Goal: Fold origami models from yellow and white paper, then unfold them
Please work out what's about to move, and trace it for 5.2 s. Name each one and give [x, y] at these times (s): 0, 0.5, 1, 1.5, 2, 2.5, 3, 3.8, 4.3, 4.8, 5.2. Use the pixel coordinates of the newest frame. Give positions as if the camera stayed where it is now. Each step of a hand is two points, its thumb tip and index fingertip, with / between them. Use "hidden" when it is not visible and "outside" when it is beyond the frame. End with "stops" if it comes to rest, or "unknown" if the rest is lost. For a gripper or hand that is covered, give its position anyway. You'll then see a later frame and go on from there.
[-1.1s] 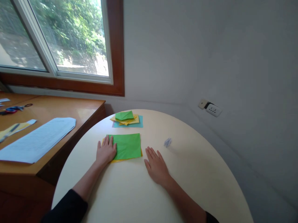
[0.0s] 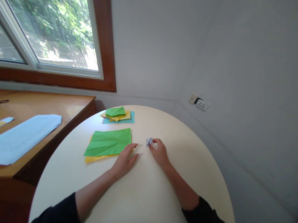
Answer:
white origami paper: [149, 142] [138, 153] [135, 153] [133, 158] [138, 150] [137, 152] stops
left hand: [137, 154]/[139, 145] [135, 155]/[138, 153] [137, 154]/[136, 156] [134, 149]/[128, 158] [135, 150]/[132, 148] [138, 153]/[136, 154] [139, 155]/[136, 154] [137, 155]/[135, 152] [137, 155]/[131, 154] stops
right hand: [150, 144]/[150, 142] [140, 154]/[140, 151] [136, 158]/[137, 150] [135, 163]/[134, 154] [138, 155]/[139, 153] [138, 156]/[139, 154] [138, 156]/[139, 154] [141, 155]/[138, 155] [141, 154]/[136, 155] stops

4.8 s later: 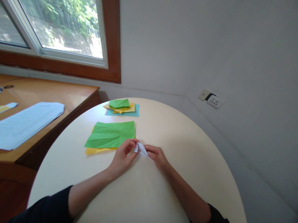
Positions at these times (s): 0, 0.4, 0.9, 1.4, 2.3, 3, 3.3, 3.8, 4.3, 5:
white origami paper: [141, 149] [141, 149] [141, 149] [141, 153] [138, 155] [139, 159] [139, 154] [143, 154] [139, 148] [142, 154]
left hand: [140, 151]/[135, 150] [140, 150]/[134, 150] [140, 151]/[136, 150] [139, 149]/[135, 150] [140, 148]/[134, 140] [140, 151]/[145, 148] [137, 148]/[144, 150] [141, 152]/[138, 160] [138, 148]/[135, 155] [145, 154]/[145, 156]
right hand: [147, 153]/[139, 150] [147, 153]/[139, 150] [147, 155]/[139, 149] [141, 156]/[138, 151] [141, 157]/[141, 157] [141, 155]/[142, 150] [142, 153]/[141, 151] [143, 150]/[144, 152] [143, 152]/[145, 154] [140, 156]/[146, 155]

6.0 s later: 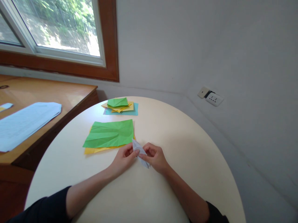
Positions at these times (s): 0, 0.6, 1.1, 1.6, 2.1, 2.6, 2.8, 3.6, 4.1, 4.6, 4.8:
white origami paper: [141, 153] [142, 153] [143, 156] [144, 159] stops
left hand: [141, 150]/[141, 152] [142, 156]/[143, 156] [145, 156]/[144, 156] [144, 156]/[137, 160] [143, 153]/[139, 157] [142, 153]/[135, 158] [142, 154]/[136, 159] [142, 152]/[140, 154] [142, 153]/[139, 157] stops
right hand: [139, 155]/[145, 155] [144, 149]/[146, 153] [144, 151]/[147, 151] [146, 153]/[148, 151] [144, 155]/[147, 149] [145, 154]/[150, 151] [145, 155]/[150, 152] [145, 155]/[148, 150] [144, 155]/[148, 150] [143, 155]/[144, 155] [143, 154]/[145, 155]

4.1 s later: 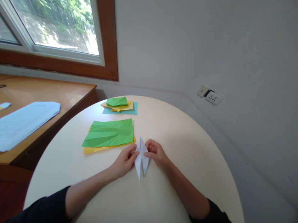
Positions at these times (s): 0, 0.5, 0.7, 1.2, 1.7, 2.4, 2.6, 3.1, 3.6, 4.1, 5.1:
white origami paper: [142, 157] [142, 158] [142, 158] [142, 159] [142, 158] [138, 156] [139, 156] [140, 160] [140, 168] [141, 171] [142, 172]
left hand: [141, 152]/[138, 156] [142, 152]/[139, 157] [142, 153]/[139, 156] [143, 154]/[140, 158] [143, 153]/[141, 156] [138, 149]/[136, 150] [138, 149]/[136, 150] [137, 153]/[136, 151] [141, 168]/[135, 156] [141, 170]/[136, 159] [141, 166]/[142, 164]
right hand: [144, 154]/[148, 149] [143, 154]/[144, 154] [143, 154]/[144, 154] [142, 155]/[143, 154] [142, 155]/[144, 154] [140, 152]/[142, 149] [141, 152]/[142, 147] [142, 155]/[145, 151] [142, 164]/[143, 153] [147, 167]/[143, 155] [145, 167]/[148, 165]

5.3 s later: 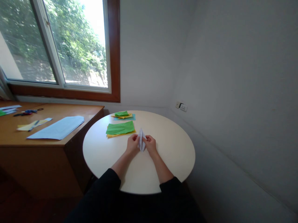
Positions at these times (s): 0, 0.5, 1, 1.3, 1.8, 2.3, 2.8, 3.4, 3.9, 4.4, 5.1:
white origami paper: [142, 141] [141, 140] [142, 143] [142, 141] [142, 136] [141, 136] [141, 136] [143, 136] stops
left hand: [141, 136]/[140, 137] [140, 134]/[139, 136] [141, 136]/[140, 139] [139, 136]/[138, 135] [141, 137]/[140, 135] [142, 136]/[140, 134] [139, 135]/[140, 137] [134, 133]/[135, 136] [130, 133]/[131, 135] stops
right hand: [142, 138]/[144, 138] [141, 139]/[144, 140] [143, 137]/[145, 142] [143, 136]/[143, 138] [143, 138]/[141, 136] [143, 138]/[141, 136] [142, 137]/[140, 137] [148, 135]/[148, 140] [152, 134]/[151, 137] [153, 134]/[152, 136] [153, 133]/[152, 134]

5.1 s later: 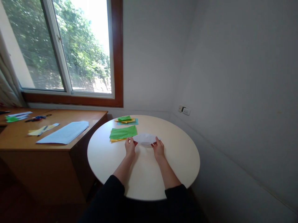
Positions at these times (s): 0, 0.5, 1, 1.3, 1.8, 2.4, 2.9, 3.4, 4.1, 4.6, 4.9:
white origami paper: [145, 139] [146, 140] [147, 140] [147, 141] [145, 142] [146, 142] [146, 142] [147, 144] [146, 140] [119, 128] [121, 132]
left hand: [132, 136]/[133, 139] [134, 136]/[134, 139] [135, 135]/[138, 140] [139, 137]/[141, 137] [137, 137]/[136, 134] [140, 137]/[138, 135] [140, 139]/[139, 138] [141, 139]/[141, 138] [142, 142]/[140, 139] [119, 129]/[117, 128] [119, 131]/[113, 130]
right hand: [156, 138]/[155, 138] [154, 138]/[153, 139] [152, 140]/[153, 136] [150, 142]/[153, 133] [150, 142]/[155, 133] [150, 143]/[156, 133] [153, 139]/[152, 139] [155, 138]/[155, 138] [161, 138]/[160, 137] [160, 138]/[160, 135] [159, 139]/[158, 136]

